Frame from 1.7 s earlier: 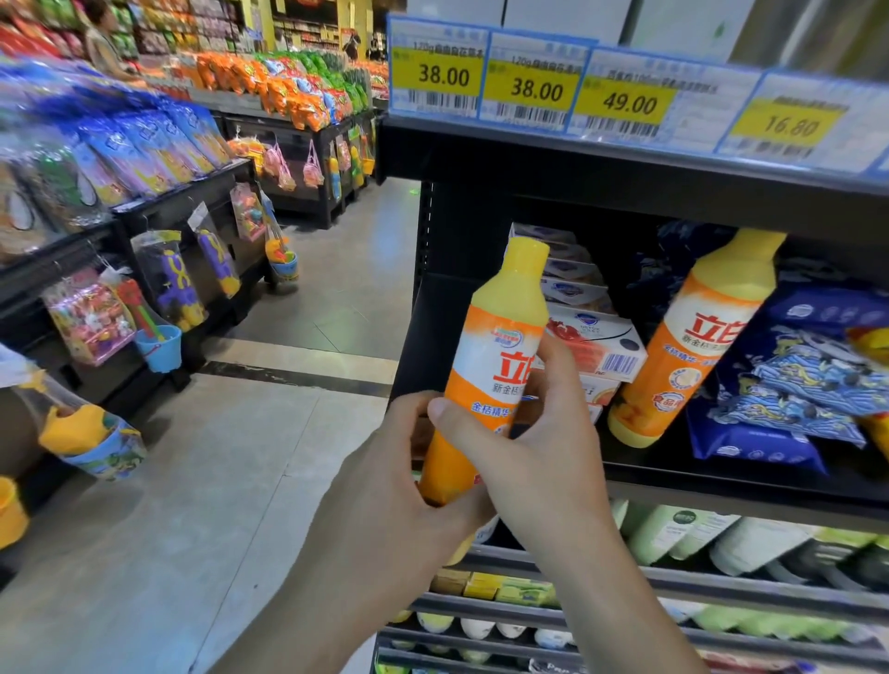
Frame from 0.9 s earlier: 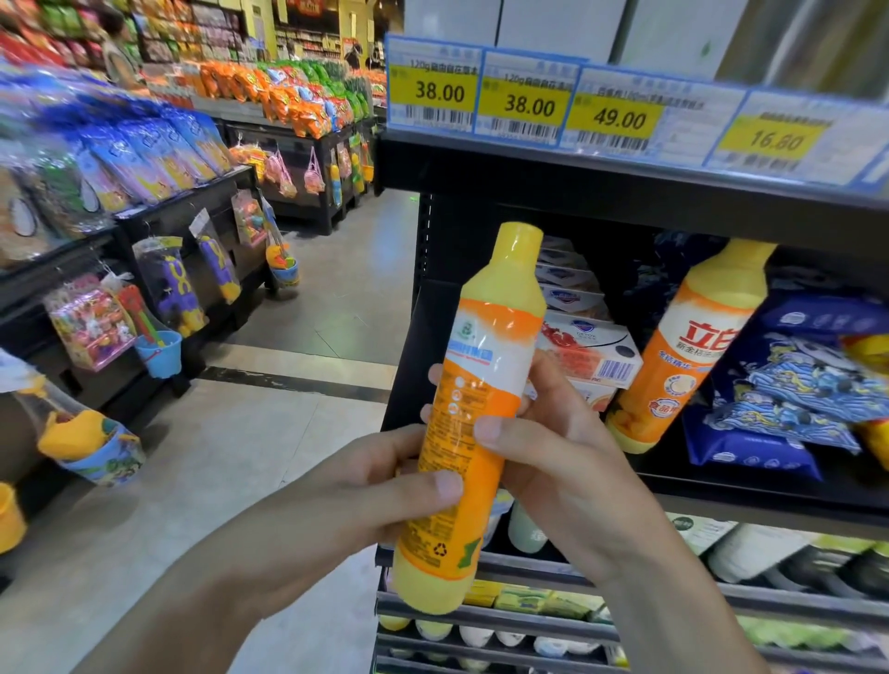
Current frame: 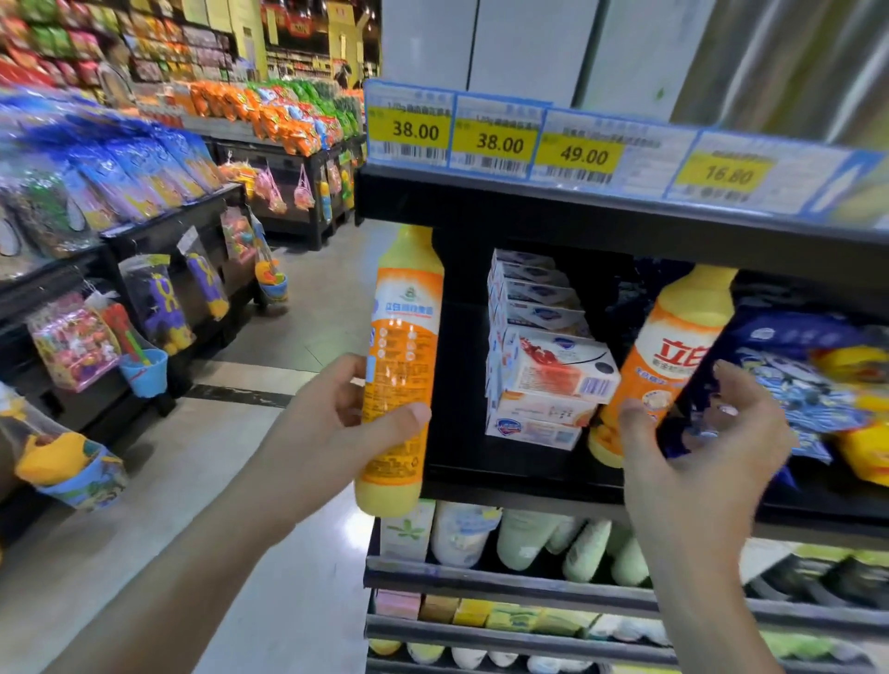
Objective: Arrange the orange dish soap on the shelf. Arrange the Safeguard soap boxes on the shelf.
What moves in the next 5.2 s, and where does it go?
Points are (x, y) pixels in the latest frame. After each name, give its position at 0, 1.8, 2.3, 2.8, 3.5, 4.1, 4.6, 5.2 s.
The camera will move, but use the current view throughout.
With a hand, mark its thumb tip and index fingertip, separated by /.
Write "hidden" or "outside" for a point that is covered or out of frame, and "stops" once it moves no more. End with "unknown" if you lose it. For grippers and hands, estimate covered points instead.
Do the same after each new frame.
orange dish soap bottle: (663, 364) (429, 287) (426, 279) (424, 272) (436, 277) stops
red pomegranate Safeguard soap box: (560, 366) (560, 366) (560, 366) (560, 366) (560, 366) (560, 366) (562, 368) (560, 437)
right hand: (632, 402)/(717, 370) (419, 297)/(451, 276) unknown

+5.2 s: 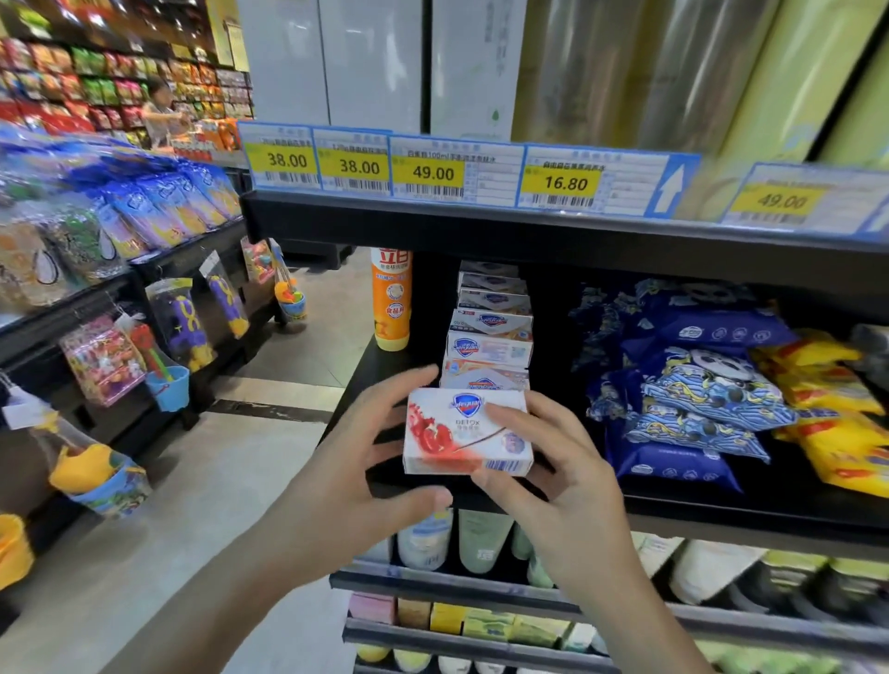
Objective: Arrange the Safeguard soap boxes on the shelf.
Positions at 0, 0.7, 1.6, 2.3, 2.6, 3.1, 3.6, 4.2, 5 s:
red pomegranate Safeguard soap box: (467, 432) (432, 439) (433, 430) (456, 415) (442, 426) (431, 422) (415, 415) (387, 392) (376, 370)
left hand: (446, 500)/(431, 376) (425, 452)/(418, 403) (434, 402)/(437, 411) (420, 475)/(416, 362) (423, 454)/(424, 378) (410, 417)/(413, 394) (399, 394)/(408, 407) (387, 424)/(383, 358) (373, 388)/(369, 341)
right hand: (475, 478)/(483, 417) (473, 445)/(472, 406) (460, 488)/(447, 427) (486, 460)/(481, 400) (473, 454)/(461, 418) (470, 424)/(490, 365) (448, 464)/(446, 389) (464, 425)/(471, 370) (481, 428)/(493, 386)

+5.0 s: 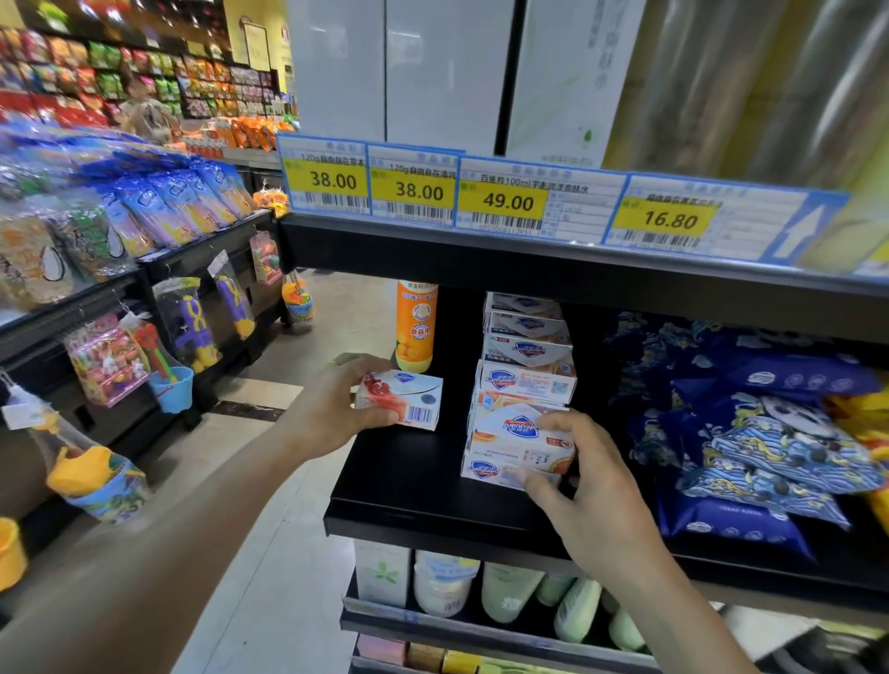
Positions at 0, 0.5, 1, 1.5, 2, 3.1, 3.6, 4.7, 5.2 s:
white and orange Safeguard soap box: (520, 429) (526, 435) (515, 454) (505, 490) (504, 479) (491, 480) (520, 472) (476, 466) (469, 471)
left hand: (396, 417)/(392, 364) (398, 407)/(389, 351) (458, 522)/(457, 408) (452, 498)/(468, 446) (462, 500)/(466, 442) (459, 446)/(474, 444) (440, 491)/(458, 403) (449, 445)/(446, 412) (442, 429)/(452, 432)
right hand: (520, 473)/(535, 427) (540, 466)/(553, 429) (524, 498)/(541, 450) (514, 529)/(526, 465) (522, 535)/(546, 424) (505, 530)/(508, 472) (551, 495)/(534, 441) (505, 512)/(533, 417) (493, 520)/(491, 456)

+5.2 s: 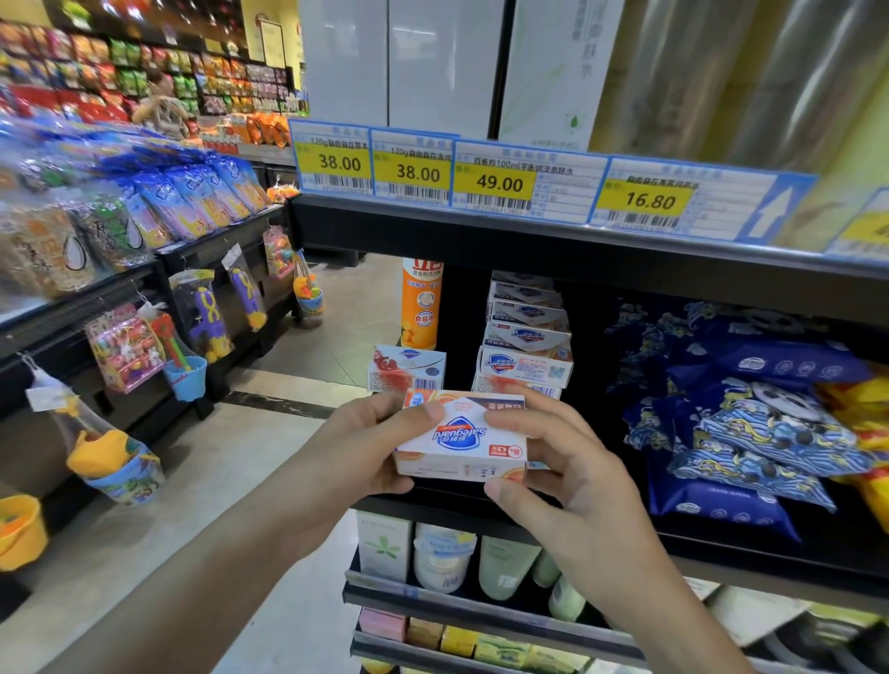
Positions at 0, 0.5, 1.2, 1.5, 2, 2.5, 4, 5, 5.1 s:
white and orange Safeguard soap box: (461, 436) (437, 429) (400, 348) (403, 344) (396, 346) stops
white and orange Safeguard soap box: (510, 411) (510, 411) (510, 411) (497, 413) (498, 418) (456, 427) stops
left hand: (439, 402)/(450, 408) (442, 475)/(437, 386) (392, 376)/(392, 323) (396, 373)/(396, 320) (397, 398)/(399, 333) (447, 467)/(462, 414) (426, 384)/(441, 393) (448, 438)/(440, 397) (445, 432)/(439, 395)
right hand: (486, 489)/(484, 427) (467, 485)/(471, 418) (500, 476)/(529, 411) (509, 466)/(530, 414) (522, 464)/(538, 420) (485, 461)/(498, 415) (489, 485)/(490, 430) (529, 419)/(495, 412) (526, 424)/(507, 396)

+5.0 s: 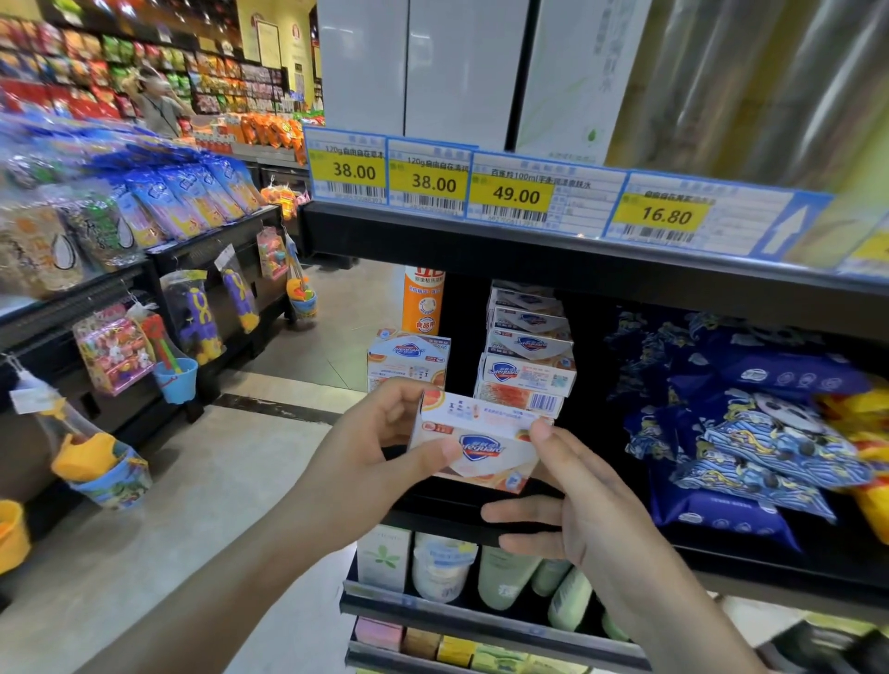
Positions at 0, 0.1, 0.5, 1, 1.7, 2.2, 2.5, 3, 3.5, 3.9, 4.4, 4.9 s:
white and orange Safeguard soap box: (475, 441) (472, 438) (463, 427) (448, 441) (432, 413) (408, 334) stops
white and orange Safeguard soap box: (528, 363) (528, 363) (528, 363) (528, 363) (528, 363) (528, 363) (528, 363) (528, 363) (527, 365) (502, 407) (506, 434) (502, 439)
left hand: (455, 449)/(446, 406) (453, 443)/(444, 405) (441, 410)/(438, 397) (437, 402)/(435, 423) (421, 438)/(400, 371) (397, 350)/(376, 295) (394, 349)/(374, 297) (394, 345)/(361, 288) (420, 461)/(418, 413) (449, 469)/(427, 361) (461, 466)/(478, 408) (465, 467)/(470, 403)
right hand: (539, 431)/(502, 422) (537, 437)/(514, 406) (485, 498)/(510, 394) (479, 490)/(485, 431) (507, 449)/(509, 417) (504, 489)/(508, 474) (509, 490)/(511, 477) (542, 429)/(563, 383) (541, 394)/(549, 345) (518, 453)/(527, 391) (512, 486)/(530, 411) (525, 474)/(545, 418)

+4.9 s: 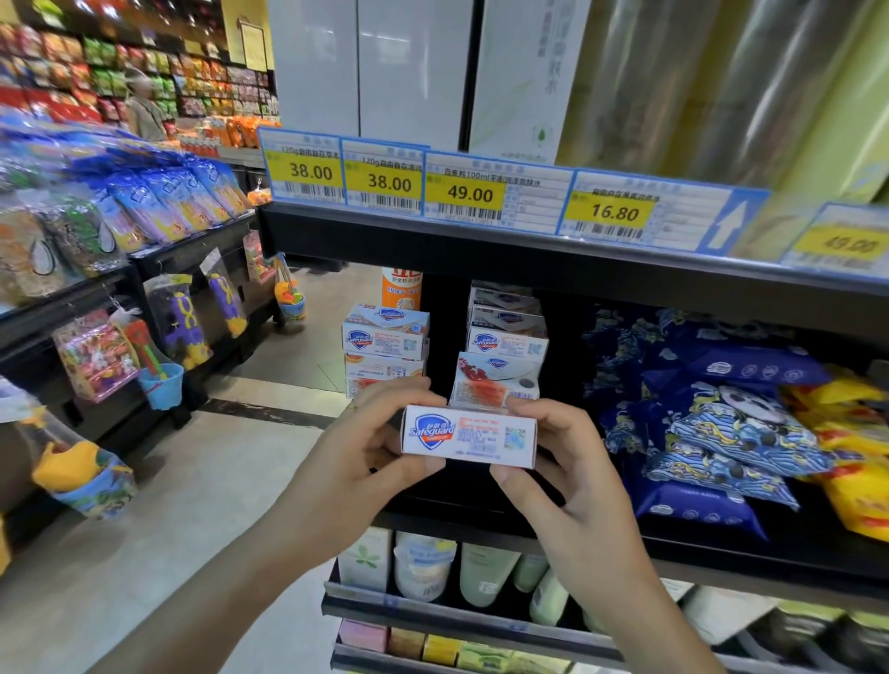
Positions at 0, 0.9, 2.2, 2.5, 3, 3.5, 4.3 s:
white and orange Safeguard soap box: (468, 435) (446, 440) (454, 446) (452, 455) (446, 434) (442, 445) (377, 428)
left hand: (436, 464)/(440, 401) (419, 412)/(433, 417) (421, 481)/(425, 393) (433, 459)/(433, 417) (425, 419)/(425, 405) (427, 416)/(425, 426) (369, 454)/(349, 386)
right hand: (493, 469)/(512, 413) (464, 505)/(496, 395) (493, 480)/(485, 427) (492, 472)/(481, 435) (465, 506)/(520, 390) (463, 495)/(472, 426) (474, 464)/(496, 410)

